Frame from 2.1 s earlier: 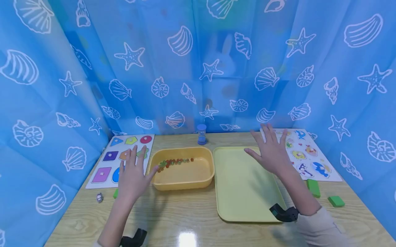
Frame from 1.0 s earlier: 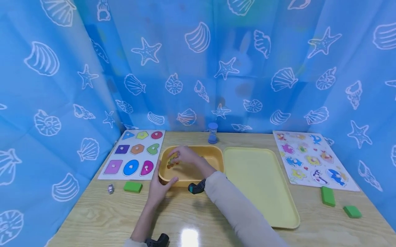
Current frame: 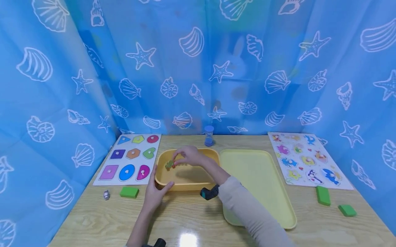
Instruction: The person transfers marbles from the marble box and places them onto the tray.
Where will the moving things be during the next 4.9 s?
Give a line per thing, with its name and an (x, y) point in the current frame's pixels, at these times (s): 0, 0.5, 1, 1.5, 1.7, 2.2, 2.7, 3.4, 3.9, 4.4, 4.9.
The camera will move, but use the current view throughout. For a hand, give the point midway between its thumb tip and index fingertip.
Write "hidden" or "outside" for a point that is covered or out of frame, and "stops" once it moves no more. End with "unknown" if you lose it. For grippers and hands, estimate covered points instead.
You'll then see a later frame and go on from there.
red marble: (173, 165) (239, 157) (236, 157) (231, 159) stops
gray-green marble: hidden hidden hidden hidden hidden (169, 169) (187, 154) (210, 159) (226, 164) stops
red marble: hidden hidden hidden hidden hidden hidden hidden hidden hidden (173, 166) (180, 159)
right hand: (178, 161) (235, 155) (228, 150) (177, 156) (173, 162) (171, 168) (189, 152) (239, 161) (187, 151) (177, 164) (185, 157)

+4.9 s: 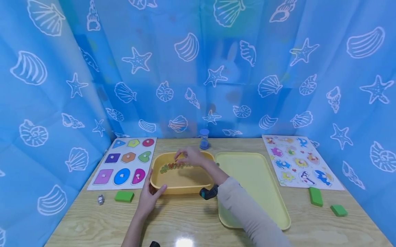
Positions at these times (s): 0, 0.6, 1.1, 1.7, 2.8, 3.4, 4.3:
red marble: (176, 161) (239, 166) (221, 198) stops
green marble: hidden hidden hidden hidden (190, 157) (241, 167) (227, 192)
right hand: (181, 159) (238, 163) (215, 152) (170, 165) (196, 155) (239, 165) (165, 167)

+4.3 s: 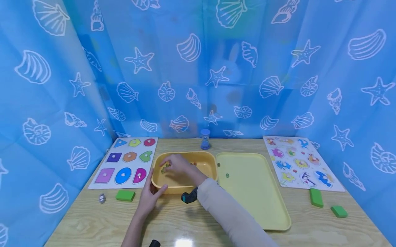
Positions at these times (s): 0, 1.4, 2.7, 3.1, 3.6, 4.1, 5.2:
green marble: hidden (244, 170) hidden (221, 191) stops
green marble: hidden hidden (178, 166) (206, 157) hidden hidden (220, 187)
right hand: (166, 167) (244, 168) (182, 165) (208, 157) (238, 165) (191, 156) (207, 153)

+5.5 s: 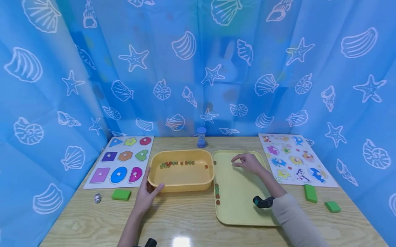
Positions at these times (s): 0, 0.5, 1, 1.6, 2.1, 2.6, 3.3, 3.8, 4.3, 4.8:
green marble: (233, 163) (225, 172) (216, 182) stops
red marble: hidden hidden hidden (186, 157) (232, 164) (215, 177) stops
green marble: hidden hidden hidden hidden hidden hidden hidden (159, 166) (202, 148) (208, 158)
right hand: (233, 161) (212, 151) (185, 160) (189, 157) (232, 162) (217, 151) (169, 163) (167, 166) (208, 149) (230, 161)

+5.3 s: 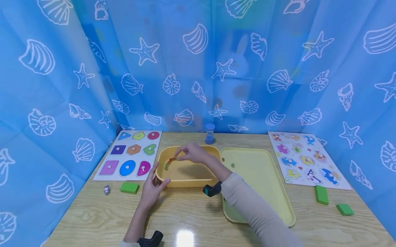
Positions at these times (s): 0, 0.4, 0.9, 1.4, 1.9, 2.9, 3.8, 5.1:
green marble: hidden (166, 168) (182, 150) (241, 161) hidden hidden hidden hidden
green marble: hidden hidden (167, 165) (167, 165) (167, 165) (186, 150) (234, 158) (234, 158)
right hand: (181, 156) (170, 166) (186, 150) (240, 158) (193, 145) (191, 150) (221, 149) (187, 156)

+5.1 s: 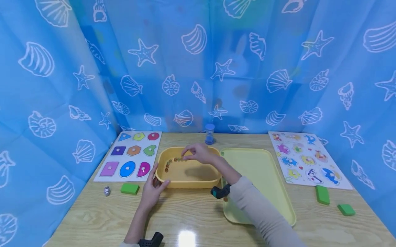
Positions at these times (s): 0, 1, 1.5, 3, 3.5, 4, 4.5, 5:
red marble: (183, 157) (217, 174) (238, 184) stops
red marble: (167, 166) (167, 166) (167, 166) (167, 166) (167, 166) (173, 160) (242, 160) hidden
right hand: (187, 156) (212, 147) (171, 164) (219, 148) (173, 162) (178, 158) (241, 158) (219, 148)

